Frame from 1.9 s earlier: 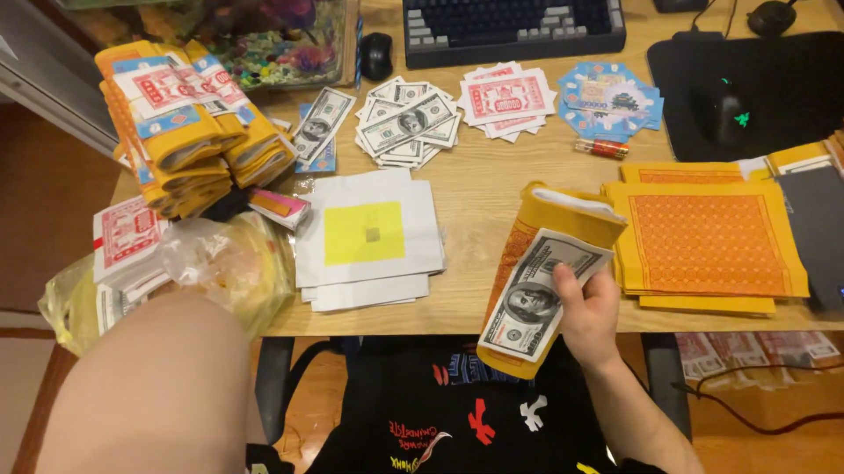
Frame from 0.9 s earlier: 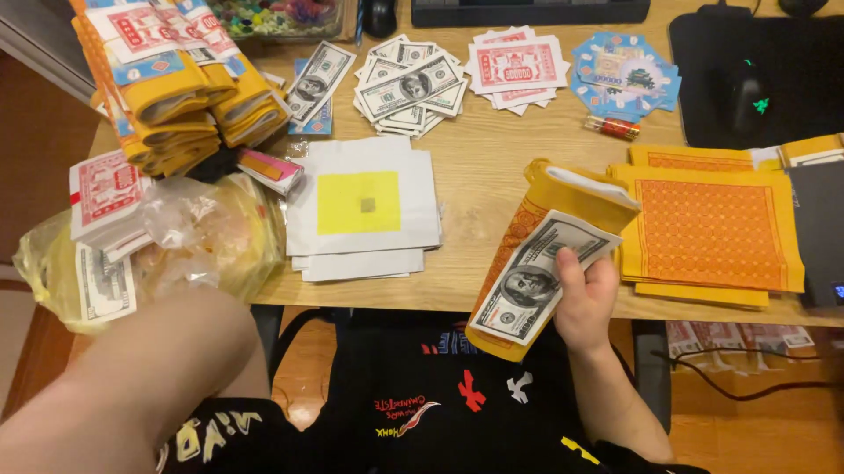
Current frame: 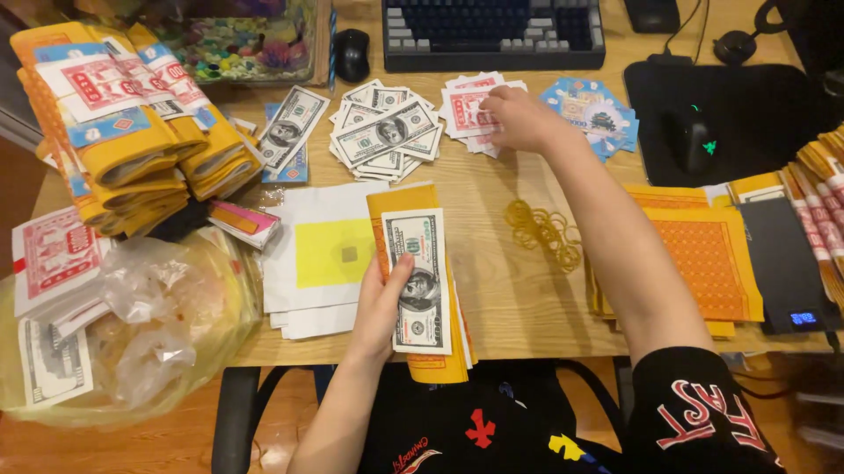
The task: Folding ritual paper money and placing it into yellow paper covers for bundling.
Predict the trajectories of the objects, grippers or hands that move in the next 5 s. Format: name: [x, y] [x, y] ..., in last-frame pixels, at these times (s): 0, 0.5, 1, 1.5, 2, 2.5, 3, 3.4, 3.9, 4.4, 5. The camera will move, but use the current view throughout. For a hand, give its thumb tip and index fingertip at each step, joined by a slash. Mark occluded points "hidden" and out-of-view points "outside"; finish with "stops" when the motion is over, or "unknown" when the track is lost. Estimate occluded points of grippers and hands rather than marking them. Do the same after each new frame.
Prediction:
folded yellow paper bundle with dollar note: [419, 282] [407, 273] [416, 273] [433, 289] [444, 300] [453, 269] [413, 266] [407, 258] [452, 294] [444, 291] [558, 267]
red and white ritual note: [477, 108] [479, 92] [459, 295] [477, 308] [445, 301] [464, 298] [432, 285] [425, 272] [466, 312] [456, 306] [553, 288]
left hand: [409, 256]/[412, 240] [393, 249]/[398, 235] [413, 251]/[411, 231] [435, 263]/[434, 242] [434, 257]/[450, 248] [441, 277]/[435, 246] [406, 273]/[399, 238] [400, 263]/[399, 239] [436, 291]/[440, 255] [427, 288]/[431, 251] [462, 394]/[477, 376]
right hand: [492, 141]/[483, 113] [510, 103]/[494, 86] [466, 284]/[444, 236] [473, 296]/[451, 245] [488, 375]/[452, 281] [478, 294]/[487, 264] [530, 237]/[535, 215] [551, 219]/[554, 217] [489, 287]/[484, 280] [514, 285]/[492, 267] [562, 280]/[561, 258]

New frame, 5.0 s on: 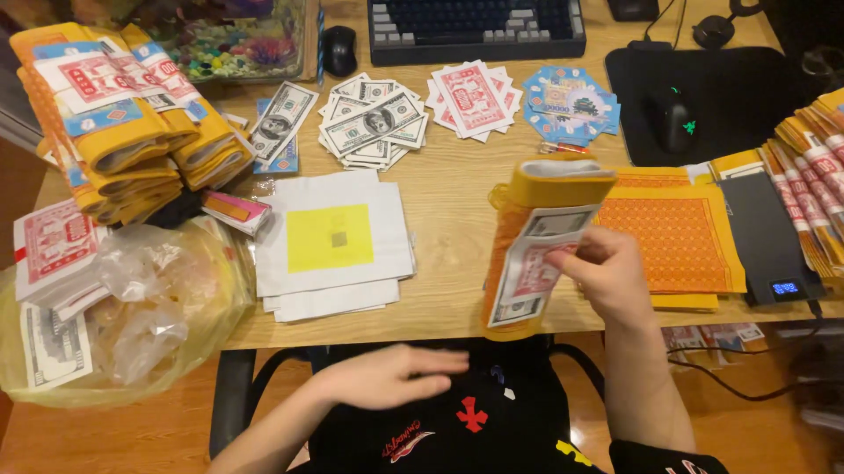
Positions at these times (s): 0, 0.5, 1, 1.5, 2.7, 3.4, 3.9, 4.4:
folded yellow paper bundle with dollar note: [541, 248] [528, 262] [538, 253] [478, 232] [498, 158] [148, 150] [100, 102] [96, 115]
red and white ritual note: [535, 267] [528, 283] [532, 272] [481, 256] [489, 188] [181, 95] hidden hidden
left hand: [448, 372]/[464, 356] [447, 318]/[448, 292] [406, 356]/[396, 320] [473, 322]/[471, 299] [443, 210]/[425, 158] [132, 134]/[97, 93] [65, 91]/[61, 103] unknown
right hand: [544, 259]/[543, 239] [527, 274]/[532, 252] [540, 263]/[546, 239] [492, 254]/[494, 244] [507, 177]/[514, 152] [518, 195]/[513, 175] [583, 193]/[576, 179] [586, 197]/[575, 188]

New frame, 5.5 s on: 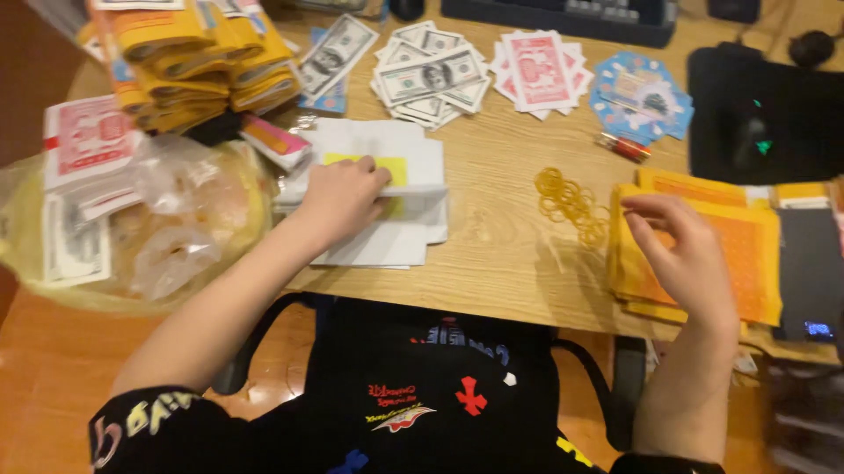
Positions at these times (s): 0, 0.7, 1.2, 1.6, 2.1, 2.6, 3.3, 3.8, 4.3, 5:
white paper with yellow square: [369, 182] [365, 174] [399, 133] [490, 124] [512, 160] [536, 198] [574, 284] hidden hidden hidden
yellow paper cover with orange pattern: [719, 261] [699, 259] [722, 226] [573, 198] [569, 196] [556, 124] [565, 253] [562, 345] [546, 230] [604, 221]
imitation hundred-dollar note: [430, 76] [430, 76] [430, 76] [430, 76] [430, 76] [430, 76] [430, 76] [430, 76] [430, 76] [450, 74]
left hand: [383, 198]/[373, 183] [371, 212]/[384, 180] [380, 142]/[390, 135] [505, 148]/[537, 143] [528, 177]/[546, 156] [554, 268]/[589, 226] [483, 227]/[514, 219] [509, 302]/[553, 274] [535, 230]/[529, 195] [454, 94]/[449, 70]
right hand: [637, 215]/[627, 208] [674, 244]/[683, 193] [764, 226]/[763, 207] [617, 180]/[637, 145] [607, 173]/[627, 140] [596, 217]/[602, 183] [639, 245]/[641, 223] [623, 275]/[602, 283] [543, 210]/[540, 197] [606, 202]/[588, 177]

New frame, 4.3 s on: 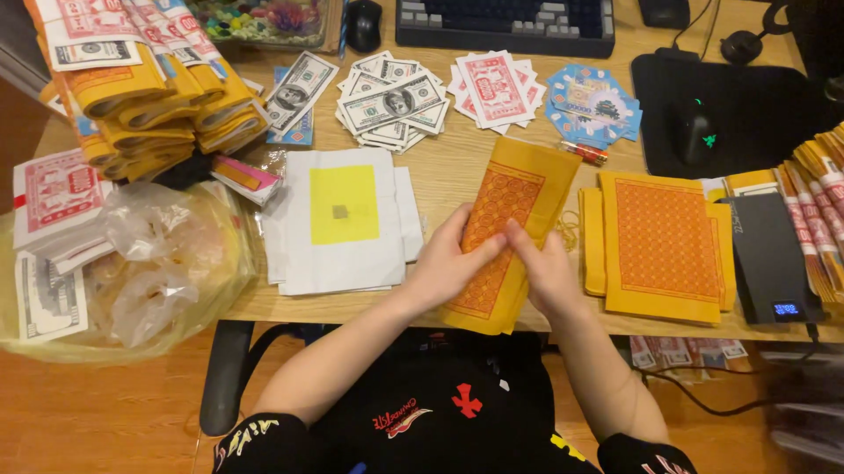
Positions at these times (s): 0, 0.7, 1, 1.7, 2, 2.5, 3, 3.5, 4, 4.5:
yellow paper cover with orange pattern: [510, 237] [561, 224] [552, 212] [554, 151] [501, 162] [459, 232] [483, 265] [463, 241] [464, 246] [468, 216]
imitation hundred-dollar note: [392, 103] [410, 98] [423, 45] [528, 162] hidden hidden hidden hidden hidden hidden
blue ritual note: [589, 103] [589, 103] [589, 103] [589, 103] [589, 103] [580, 95] [582, 92] [534, 123] [467, 242] [481, 212]
left hand: [501, 238]/[493, 205] [416, 116]/[409, 94] [408, 71]/[410, 71] [538, 198]/[544, 167] [517, 202]/[487, 146] [453, 224]/[451, 192] [479, 257]/[485, 223] [448, 221]/[457, 196] [448, 213]/[458, 193] [444, 219]/[465, 188]
right hand: [508, 218]/[504, 206] [563, 205]/[546, 183] [565, 198]/[564, 182] [550, 183]/[547, 151] [537, 173]/[514, 130] [582, 104]/[595, 111] [601, 118]/[595, 93] [545, 134]/[537, 137] [484, 260]/[456, 252] [454, 259]/[486, 201]

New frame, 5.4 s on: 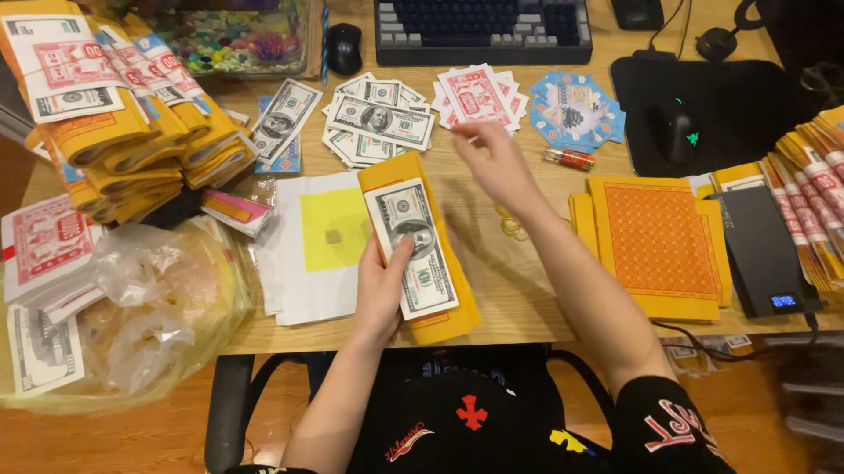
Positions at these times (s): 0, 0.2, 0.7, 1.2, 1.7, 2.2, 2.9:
yellow paper cover with orange pattern: [421, 248] [422, 251] [425, 252] [414, 243] [438, 247] [433, 246] [456, 258]
imitation hundred-dollar note: [415, 248] [416, 251] [418, 251] [405, 237] [438, 245] [430, 243] [456, 267]
red and white ritual note: [476, 99] [476, 99] [469, 84] [466, 80] [473, 253] [453, 243] [472, 270]
left hand: [410, 240]/[405, 221] [411, 241]/[408, 224] [412, 242]/[416, 229] [400, 228]/[404, 212] [422, 215]/[440, 200] [414, 221]/[426, 209] [442, 260]/[434, 229]
right hand: [451, 145]/[452, 130] [454, 110]/[465, 98] [474, 115]/[471, 88] [484, 82]/[479, 88] [479, 249]/[456, 206] [448, 344]/[441, 245] [484, 272]/[499, 236]

